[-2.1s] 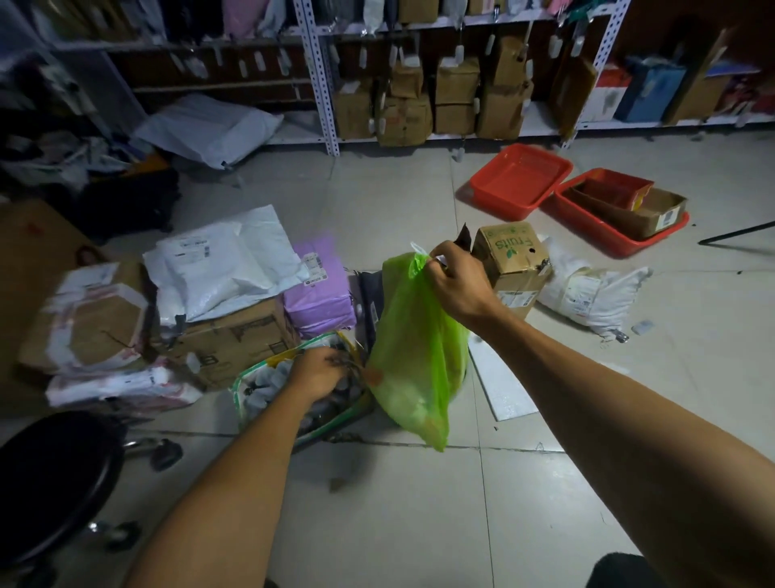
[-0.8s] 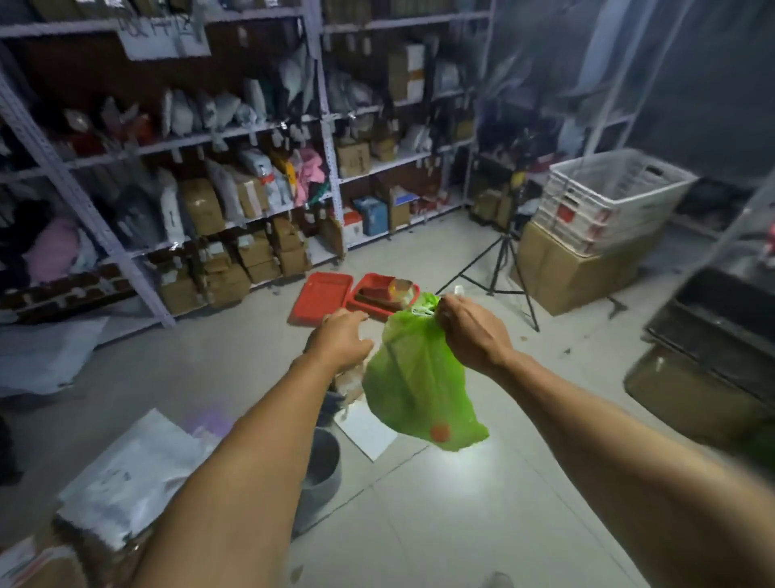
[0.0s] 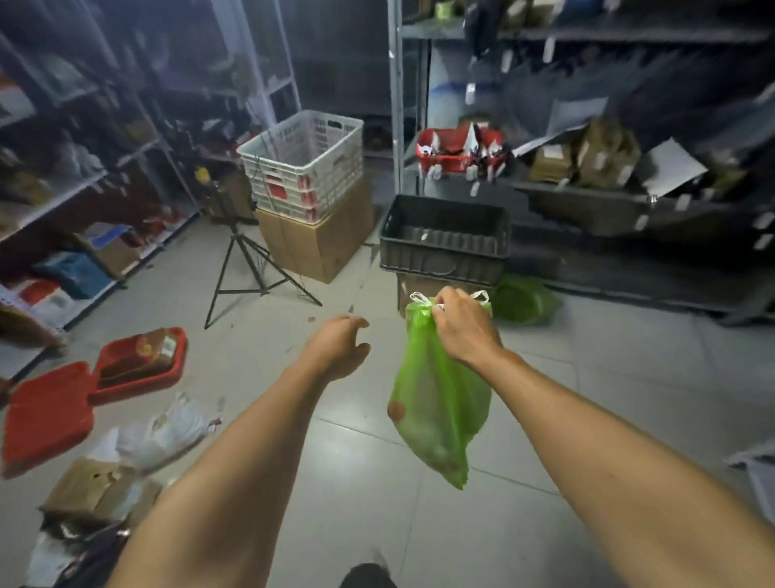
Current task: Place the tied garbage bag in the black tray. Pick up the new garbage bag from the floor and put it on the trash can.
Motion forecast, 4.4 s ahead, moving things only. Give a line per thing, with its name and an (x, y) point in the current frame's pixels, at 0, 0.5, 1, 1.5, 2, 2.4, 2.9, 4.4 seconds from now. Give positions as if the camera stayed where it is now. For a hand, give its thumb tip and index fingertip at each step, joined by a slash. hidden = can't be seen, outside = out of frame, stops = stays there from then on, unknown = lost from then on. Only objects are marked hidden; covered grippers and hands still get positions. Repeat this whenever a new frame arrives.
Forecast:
filled green garbage bag with white drawstring: (438, 390) (455, 308) (453, 239) (442, 202) (424, 210) (418, 218) (422, 240) (427, 244)
left hand: (367, 346)/(364, 324) (414, 244)/(414, 234) (426, 190)/(425, 183) (425, 158)/(420, 153) (400, 153)/(396, 153) (393, 167)/(390, 168) (399, 184)/(396, 186) (454, 138)/(454, 137)
right hand: (435, 304)/(436, 306) (482, 222)/(481, 227) (476, 160)/(474, 165) (455, 133)/(454, 134) (428, 143)/(428, 145) (423, 163)/(420, 164) (421, 186)/(420, 188) (488, 136)/(494, 129)

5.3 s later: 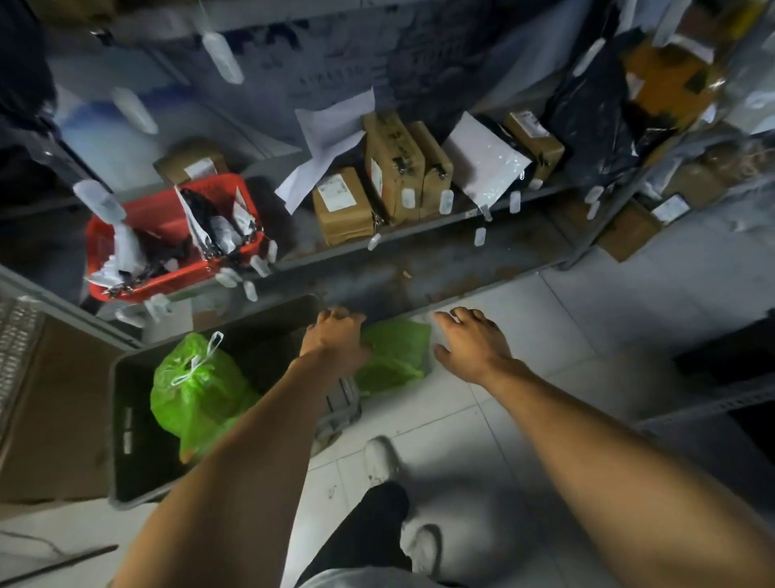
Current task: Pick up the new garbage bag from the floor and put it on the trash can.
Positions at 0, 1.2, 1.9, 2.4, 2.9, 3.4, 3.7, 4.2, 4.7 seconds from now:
empty green garbage bag: (392, 354) (392, 354) (391, 351) (421, 339) (459, 294) (476, 293) (465, 331) (440, 522) outside
left hand: (369, 347)/(363, 315) (403, 367)/(401, 360) (392, 381)/(392, 381) (423, 333)/(421, 330) (454, 239)/(447, 237) (447, 241)/(435, 237) (392, 320)/(382, 327) outside unknown
right hand: (435, 344)/(438, 313) (431, 369)/(429, 358) (428, 381)/(427, 373) (454, 336)/(451, 324) (506, 259)/(505, 240) (521, 249)/(516, 216) (490, 286)/(476, 249) (458, 467)/(411, 427) outside

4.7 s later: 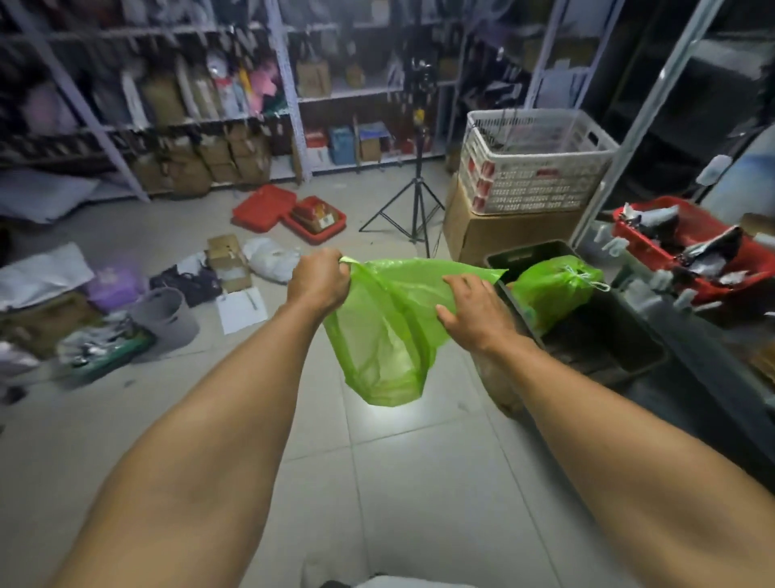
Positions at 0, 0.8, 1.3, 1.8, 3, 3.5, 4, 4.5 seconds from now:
empty green garbage bag: (390, 325) (117, 309) (31, 279) outside (1, 224) (22, 245) (74, 273) (100, 280)
left hand: (338, 261)/(336, 270) (68, 279)/(78, 286) (4, 255)/outside outside outside outside/(2, 234) (61, 248)/(62, 252) (81, 260)/(84, 260)
right hand: (435, 306)/(446, 277) (164, 282)/(172, 258) (84, 262)/(89, 246) (35, 256)/(52, 244) (30, 226)/(39, 229) (52, 245)/(60, 243) (104, 263)/(108, 266) (119, 270)/(126, 272)

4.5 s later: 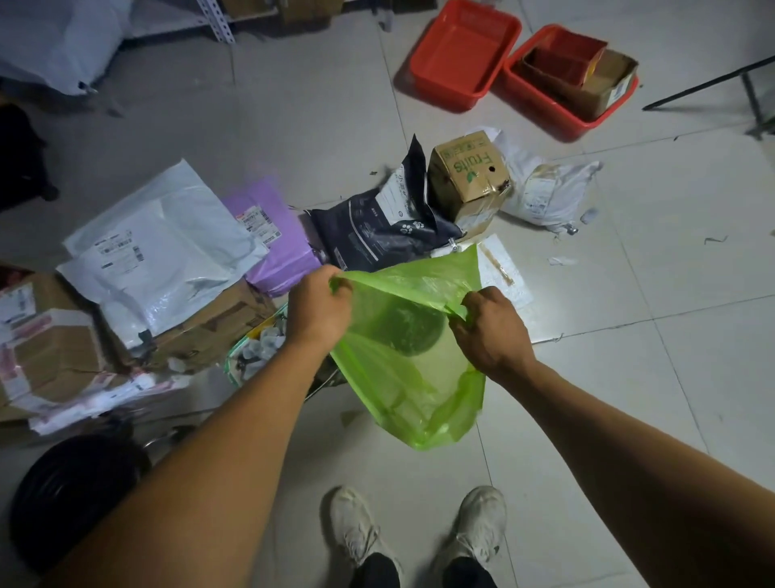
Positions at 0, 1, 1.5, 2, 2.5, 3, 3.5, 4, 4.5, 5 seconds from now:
empty green garbage bag: (412, 346) (412, 304) (402, 314) (400, 313) (401, 313) (399, 311) (403, 315) (398, 324) (410, 319) (409, 319)
left hand: (342, 285)/(352, 287) (336, 222)/(337, 234) (332, 271)/(332, 280) (337, 274)/(337, 284) (340, 280)/(336, 292) (353, 269)/(341, 286) (360, 283)/(350, 291) (367, 294)/(356, 289) (350, 295)/(361, 295) (358, 303)/(348, 268)
right hand: (451, 317)/(464, 317) (456, 264)/(475, 263) (429, 297)/(439, 299) (416, 287)/(427, 259) (419, 293)/(422, 263) (404, 296)/(405, 300) (415, 295)/(416, 288) (397, 318)/(399, 317) (434, 276)/(431, 270) (429, 290)/(418, 284)

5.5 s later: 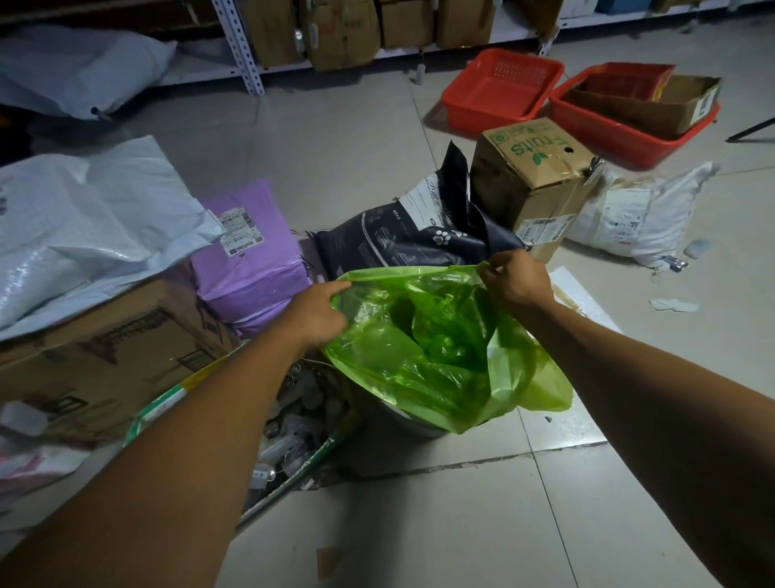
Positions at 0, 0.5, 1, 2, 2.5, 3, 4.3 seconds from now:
empty green garbage bag: (438, 346) (446, 349) (448, 358) (445, 355) (446, 353) (443, 349) (450, 399)
small gray round trash can: (420, 394) (420, 394) (420, 394) (420, 394) (420, 394) (420, 394) (464, 474)
left hand: (338, 320)/(351, 279) (347, 332)/(351, 310) (395, 389)/(368, 333) (394, 409)/(368, 321) (382, 412)/(347, 308) (361, 394)/(353, 326) (383, 401)/(377, 336)
right hand: (481, 269)/(480, 278) (506, 297)/(509, 309) (519, 346)/(521, 348) (526, 342)/(527, 331) (526, 368)/(537, 344) (522, 392)/(541, 396) (429, 415)/(425, 390)

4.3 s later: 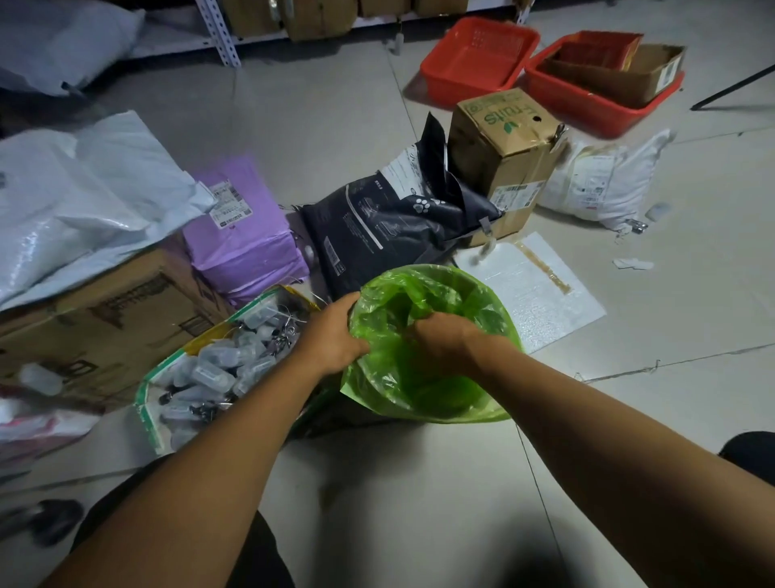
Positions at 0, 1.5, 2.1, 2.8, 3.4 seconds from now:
empty green garbage bag: (430, 346) (455, 395) (450, 401) (434, 356) (421, 344)
small gray round trash can: (427, 358) (446, 396) (444, 403) (432, 366) (420, 356)
left hand: (371, 349)/(364, 293) (377, 376)/(390, 308) (380, 373)/(398, 309) (368, 345)/(378, 287) (352, 340)/(354, 287)
right hand: (412, 360)/(408, 340) (409, 421)/(407, 376) (441, 444)/(421, 407) (456, 349)/(447, 323) (469, 326)/(489, 286)

